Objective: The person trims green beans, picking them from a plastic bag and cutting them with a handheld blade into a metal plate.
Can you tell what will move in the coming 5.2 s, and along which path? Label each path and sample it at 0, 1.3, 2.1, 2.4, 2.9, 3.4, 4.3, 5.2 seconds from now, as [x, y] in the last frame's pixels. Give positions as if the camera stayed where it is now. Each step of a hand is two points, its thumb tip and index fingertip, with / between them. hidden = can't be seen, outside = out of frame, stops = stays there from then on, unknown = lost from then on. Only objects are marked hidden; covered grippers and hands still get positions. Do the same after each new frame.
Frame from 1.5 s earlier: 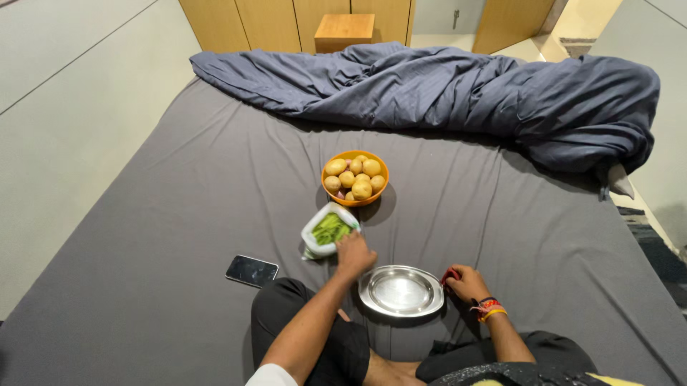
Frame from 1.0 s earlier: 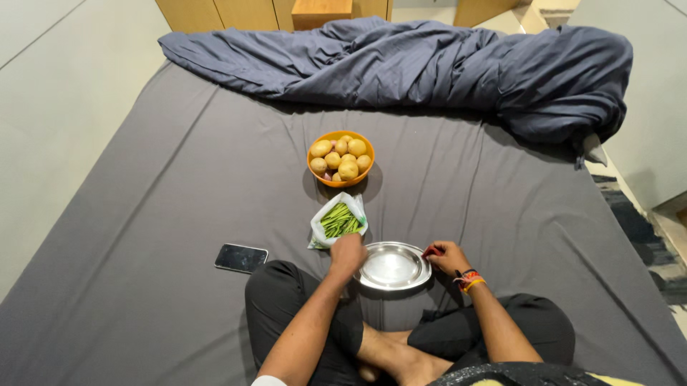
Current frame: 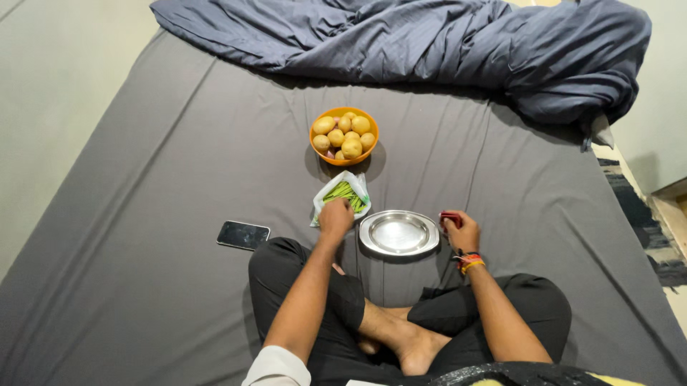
red handheld peeler blade: [450, 218] [415, 227] [414, 228] [415, 229] [416, 234] [410, 228] [418, 220] [403, 226]
single green bean: hidden hidden hidden hidden [363, 185] [406, 226] [400, 227] [395, 231]
left hand: [350, 207]/[348, 207] [348, 203]/[349, 193] [349, 206]/[348, 200] [349, 192]/[345, 188] [351, 193]/[351, 195] [389, 236]/[393, 231] stops
right hand: [447, 219]/[445, 213] [420, 229]/[422, 225] [420, 229]/[422, 224] [420, 235]/[419, 224] [421, 229]/[417, 225] [415, 231]/[411, 224] [420, 224]/[421, 214] [407, 234]/[403, 224]

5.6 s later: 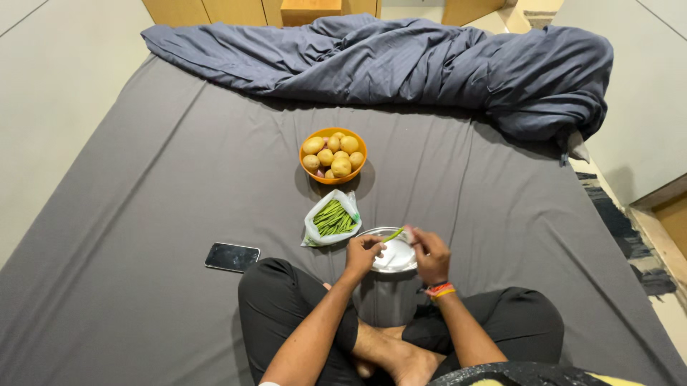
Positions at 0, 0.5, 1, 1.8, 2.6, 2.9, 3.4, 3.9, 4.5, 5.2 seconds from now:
red handheld peeler blade: [411, 233] [421, 240] [413, 245] [409, 239] [384, 246] [396, 244] [392, 248] [394, 248] [389, 250] [418, 241]
right hand: [417, 240]/[416, 230] [424, 241]/[421, 236] [415, 244]/[413, 239] [416, 238]/[409, 232] [389, 254]/[386, 244] [398, 248]/[395, 239] [394, 253]/[389, 242] [399, 254]/[394, 241] [393, 258]/[391, 244] [423, 237]/[421, 237]

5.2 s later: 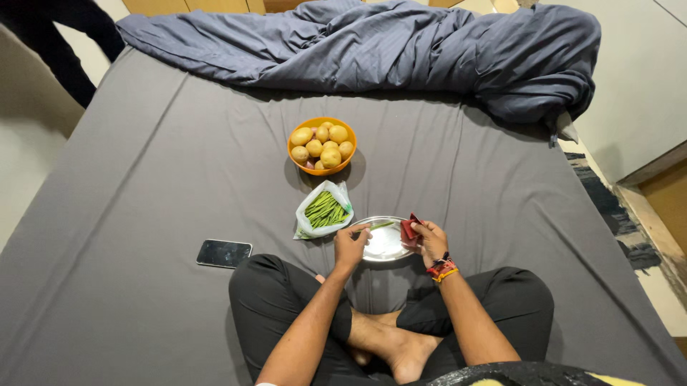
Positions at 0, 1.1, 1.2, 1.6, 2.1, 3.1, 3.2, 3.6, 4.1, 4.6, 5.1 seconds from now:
red handheld peeler blade: [410, 228] [390, 236] [390, 237] [379, 231] [378, 232] [389, 245] [386, 245] [386, 245] [396, 240] [387, 236] [387, 233]
left hand: [368, 230]/[369, 224] [380, 241]/[388, 229] [380, 241]/[387, 233] [371, 233]/[377, 231] [372, 230]/[379, 232] [379, 240]/[384, 240] [379, 239]/[383, 239] [377, 238]/[377, 236] [370, 238]/[371, 222] [380, 239]/[383, 232] [379, 238]/[384, 235]
right hand: [415, 224]/[412, 224] [390, 237]/[388, 230] [389, 235]/[387, 228] [382, 249]/[385, 233] [377, 248]/[377, 242] [385, 239]/[375, 227] [386, 237]/[377, 229] [387, 237]/[381, 233] [399, 236]/[394, 229] [387, 239]/[382, 227] [391, 237]/[383, 227]

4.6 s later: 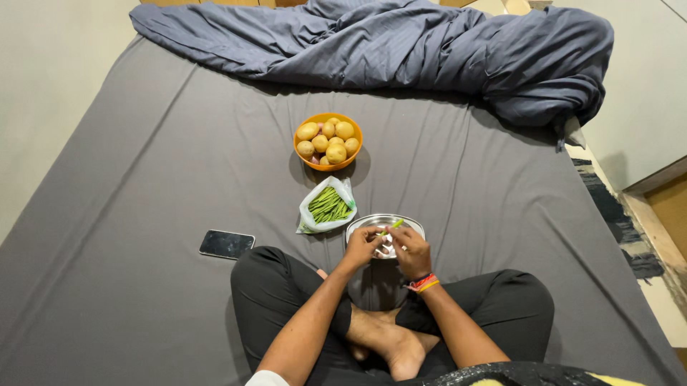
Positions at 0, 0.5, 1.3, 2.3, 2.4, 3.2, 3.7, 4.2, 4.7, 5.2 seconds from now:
red handheld peeler blade: [393, 235] [393, 232] [402, 230] [391, 237] [387, 238] [404, 231] [418, 226] [391, 238] [399, 233] [393, 237]
right hand: [393, 238]/[388, 225] [397, 236]/[390, 226] [406, 232]/[401, 223] [394, 237]/[390, 228] [388, 242]/[384, 231] [404, 231]/[401, 221] [418, 222]/[419, 216] [391, 236]/[390, 229] [400, 238]/[399, 225] [398, 241]/[393, 227]

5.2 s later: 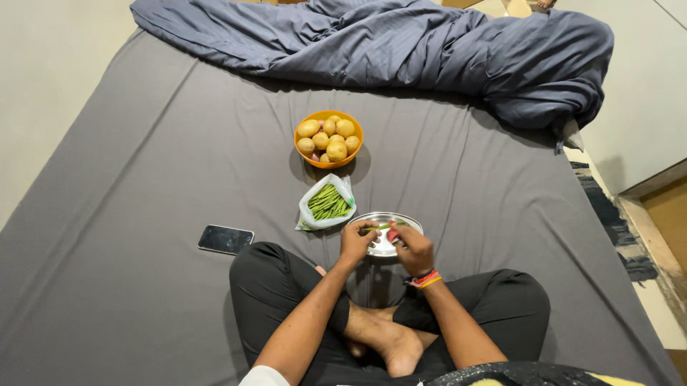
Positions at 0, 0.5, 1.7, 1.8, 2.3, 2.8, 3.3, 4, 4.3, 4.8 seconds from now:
red handheld peeler blade: [393, 235] [409, 225] [402, 231] [403, 229] [407, 231] [399, 230] [411, 228] [387, 238] [405, 230] [406, 226]
right hand: [398, 239]/[393, 224] [412, 227]/[410, 218] [400, 233]/[400, 224] [404, 231]/[404, 221] [404, 230]/[405, 224] [401, 230]/[399, 222] [415, 222]/[413, 220] [389, 240]/[385, 229] [405, 230]/[401, 224] [406, 228]/[405, 216]

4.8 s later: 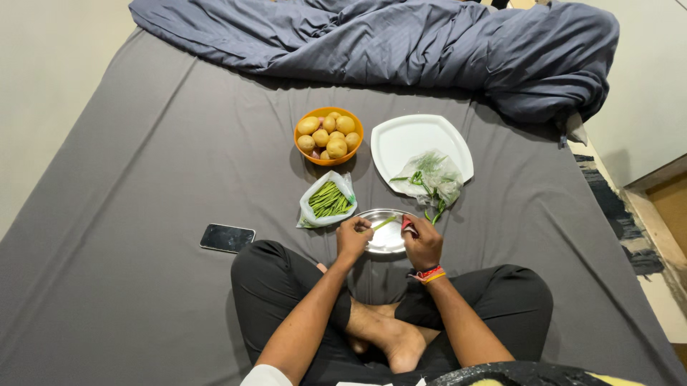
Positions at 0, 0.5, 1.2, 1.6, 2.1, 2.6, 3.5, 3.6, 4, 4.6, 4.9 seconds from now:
red handheld peeler blade: [407, 224] [410, 225] [412, 229] [395, 244] [387, 250] [408, 237] [395, 233] [407, 227] [388, 235] [408, 228] [400, 230]
left hand: [371, 230]/[370, 225] [379, 231]/[377, 226] [373, 224]/[371, 220] [376, 227]/[374, 221] [381, 228]/[382, 227] [372, 228]/[375, 233] [384, 235]/[386, 235] stops
right hand: [408, 225]/[406, 214] [411, 225]/[409, 220] [412, 228]/[410, 226] [394, 244]/[391, 240] [388, 242]/[383, 244] [408, 231]/[404, 228] [396, 238]/[392, 224] [409, 230]/[406, 219] [394, 240]/[386, 226] [411, 229]/[406, 218] [404, 232]/[397, 221]

